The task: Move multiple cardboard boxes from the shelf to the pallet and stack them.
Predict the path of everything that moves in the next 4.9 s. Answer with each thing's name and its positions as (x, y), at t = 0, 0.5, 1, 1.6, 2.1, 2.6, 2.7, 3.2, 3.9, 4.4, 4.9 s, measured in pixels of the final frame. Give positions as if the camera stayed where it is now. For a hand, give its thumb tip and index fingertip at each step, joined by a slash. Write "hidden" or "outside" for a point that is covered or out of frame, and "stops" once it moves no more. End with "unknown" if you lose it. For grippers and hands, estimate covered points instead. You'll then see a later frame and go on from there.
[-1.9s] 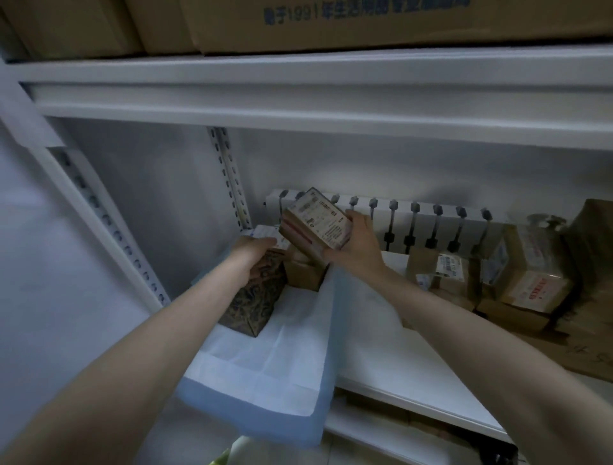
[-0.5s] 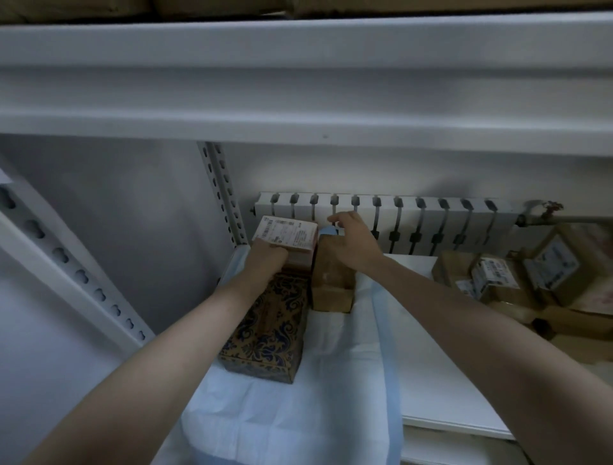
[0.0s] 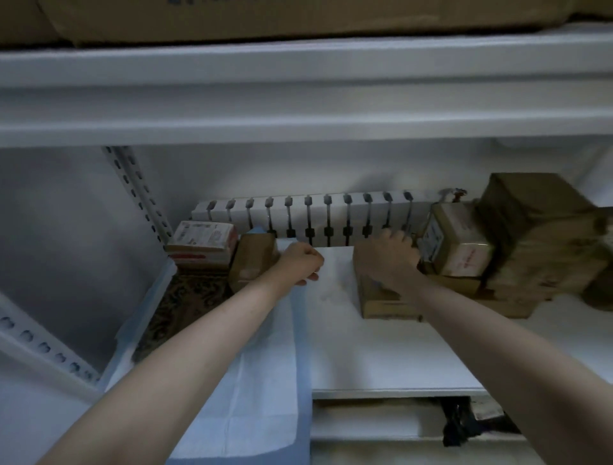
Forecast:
small taped brown box with barcode label: (397, 258) (397, 258) (391, 255) (358, 248) (355, 254) (337, 283) (334, 283) (308, 283) (250, 275) (199, 221) (202, 226)
left hand: (321, 258)/(323, 262) (353, 273)/(353, 276) (329, 280)/(331, 283) (321, 272)/(323, 273) (329, 247)/(326, 259) (321, 263)/(310, 278) (317, 264)/(310, 280) (292, 260)/(290, 270) (228, 266)/(224, 267) (168, 232)/(160, 232) (170, 235)/(175, 228)
right hand: (369, 251)/(388, 233) (381, 278)/(398, 261) (366, 268)/(396, 246) (364, 235)/(365, 243) (393, 241)/(360, 258) (367, 268)/(356, 265) (358, 296)/(347, 261) (331, 260)/(328, 287) (265, 280)/(260, 273) (209, 200)/(222, 208) (224, 203)/(232, 216)

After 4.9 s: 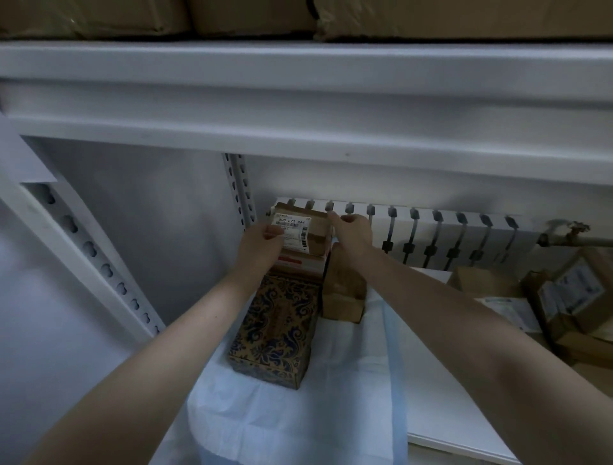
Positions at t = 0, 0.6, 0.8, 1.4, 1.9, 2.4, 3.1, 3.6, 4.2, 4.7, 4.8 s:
medium cardboard box with blue print: (498, 305) (498, 305) (498, 305) (498, 305) (484, 313) (495, 295) (507, 312) (501, 325) (452, 336) (325, 332) (296, 327)
left hand: (278, 238)/(285, 232) (425, 268)/(430, 270) (439, 286)/(438, 286) (428, 308)/(426, 308) (428, 313)/(424, 311) (437, 289)/(432, 305) (501, 295)/(486, 293) (494, 357)/(459, 295) (469, 340)/(447, 346) (320, 347)/(309, 342) (280, 345)/(268, 336)
right hand: (330, 211)/(332, 224) (478, 297)/(495, 283) (478, 311)/(529, 302) (438, 330)/(494, 297) (450, 330)/(498, 298) (515, 307)/(481, 300) (566, 351)/(501, 328) (529, 368)/(517, 308) (504, 351)/(508, 290) (350, 341)/(344, 344) (316, 340)/(315, 331)

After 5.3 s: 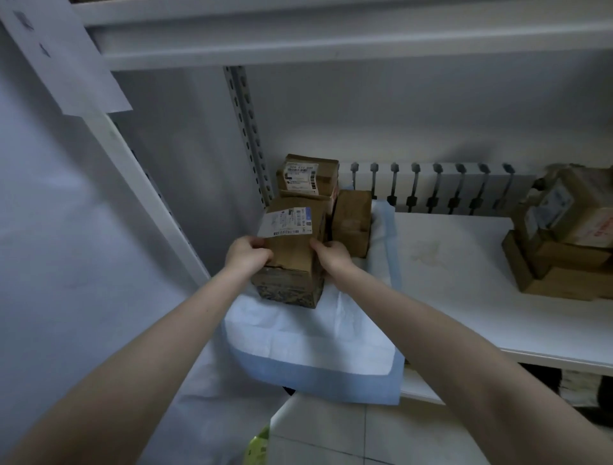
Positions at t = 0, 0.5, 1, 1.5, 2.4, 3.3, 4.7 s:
small box with red-lettered white tape: (575, 206) (575, 206) (575, 206) (575, 199) (488, 187) (390, 187) (356, 199)
left hand: (270, 254)/(265, 242) (284, 250)/(277, 233) (416, 233)/(416, 220) (491, 232)/(486, 223) (463, 212)/(451, 215) (358, 195)/(366, 194) (445, 207)/(442, 191)
right hand: (309, 237)/(309, 247) (316, 247)/(325, 240) (436, 246)/(446, 227) (569, 203)/(609, 181) (508, 183)/(519, 160) (415, 184)/(406, 192) (495, 226)/(516, 209)

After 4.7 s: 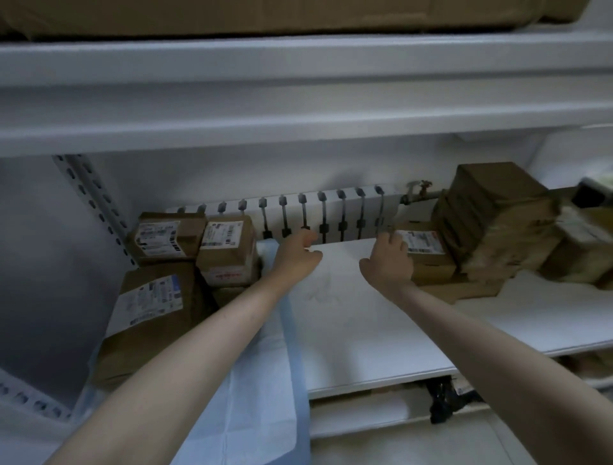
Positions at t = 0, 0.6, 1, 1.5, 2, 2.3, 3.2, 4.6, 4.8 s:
small flat brown mailer box: (424, 252) (424, 247) (408, 229) (387, 251) (357, 273) (351, 257) (229, 231) (226, 236) (226, 236)
left hand: (318, 253)/(314, 234) (378, 272)/(366, 263) (375, 269)/(366, 267) (365, 264)/(353, 272) (335, 260)/(316, 265) (327, 231)/(314, 247) (196, 220)/(198, 224) (329, 241)/(305, 214) (372, 242)/(352, 221)
right hand: (367, 259)/(382, 240) (405, 274)/(414, 239) (412, 251)/(417, 222) (418, 240)/(411, 240) (383, 293)/(380, 253) (371, 280)/(365, 251) (298, 246)/(294, 246) (398, 261)/(399, 244) (411, 251)/(412, 236)

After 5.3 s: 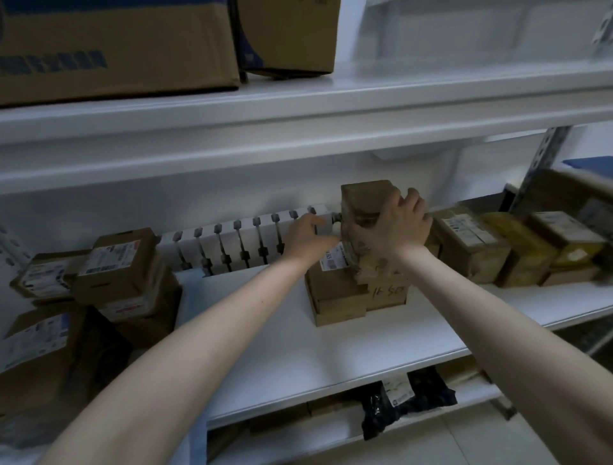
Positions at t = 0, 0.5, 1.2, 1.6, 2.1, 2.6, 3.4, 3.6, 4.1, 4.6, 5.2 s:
Yamaha cardboard box: (372, 211) (353, 201) (268, 260) (229, 278) (167, 262) (108, 226) (99, 238) stops
worn brown box with large shipping label: (376, 266) (376, 266) (376, 266) (376, 266) (376, 266) (376, 266) (376, 266) (376, 266) (376, 266) (373, 238) (350, 241)
left hand: (338, 236)/(325, 218) (317, 243)/(310, 233) (238, 258)/(230, 264) (194, 273)/(192, 270) (92, 291)/(98, 282) (77, 271)/(67, 232) (40, 256)/(30, 227) (59, 246)/(65, 220) (227, 257)/(222, 225) (338, 250)/(328, 249) (375, 239)/(324, 239)
right hand: (346, 223)/(397, 190) (338, 222)/(380, 186) (308, 235)/(282, 262) (267, 256)/(242, 304) (189, 274)/(188, 265) (66, 232)/(137, 214) (152, 260)/(140, 249) (172, 265)/(161, 259) (282, 255)/(287, 251) (394, 233)/(415, 225) (382, 247)/(364, 236)

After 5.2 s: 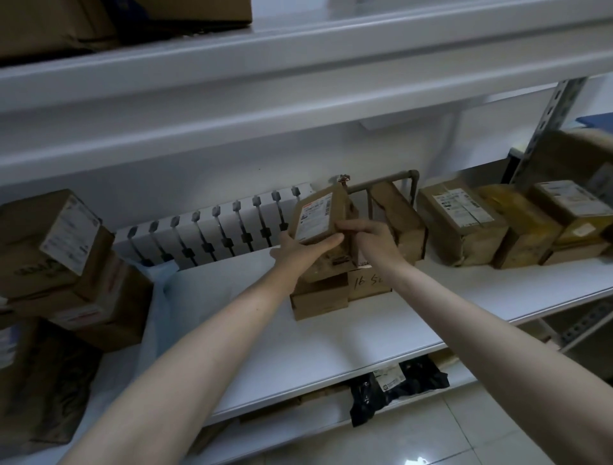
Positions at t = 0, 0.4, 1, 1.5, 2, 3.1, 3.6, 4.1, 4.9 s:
worn brown box with large shipping label: (322, 230) (289, 227) (257, 237) (257, 244) (225, 272) outside outside outside outside
left hand: (345, 230)/(295, 228) (260, 218)/(275, 234) (189, 251)/(226, 269) (231, 254)/(209, 242) (199, 317)/(172, 267) outside outside (114, 322)/(116, 296) (298, 260)/(297, 248)
right hand: (357, 236)/(337, 224) (352, 255)/(348, 241) (340, 271)/(361, 246) (319, 234)/(316, 242) (256, 247)/(260, 252) (140, 324)/(138, 328) (136, 333)/(139, 333) (216, 309)/(218, 305) (370, 226)/(402, 192)

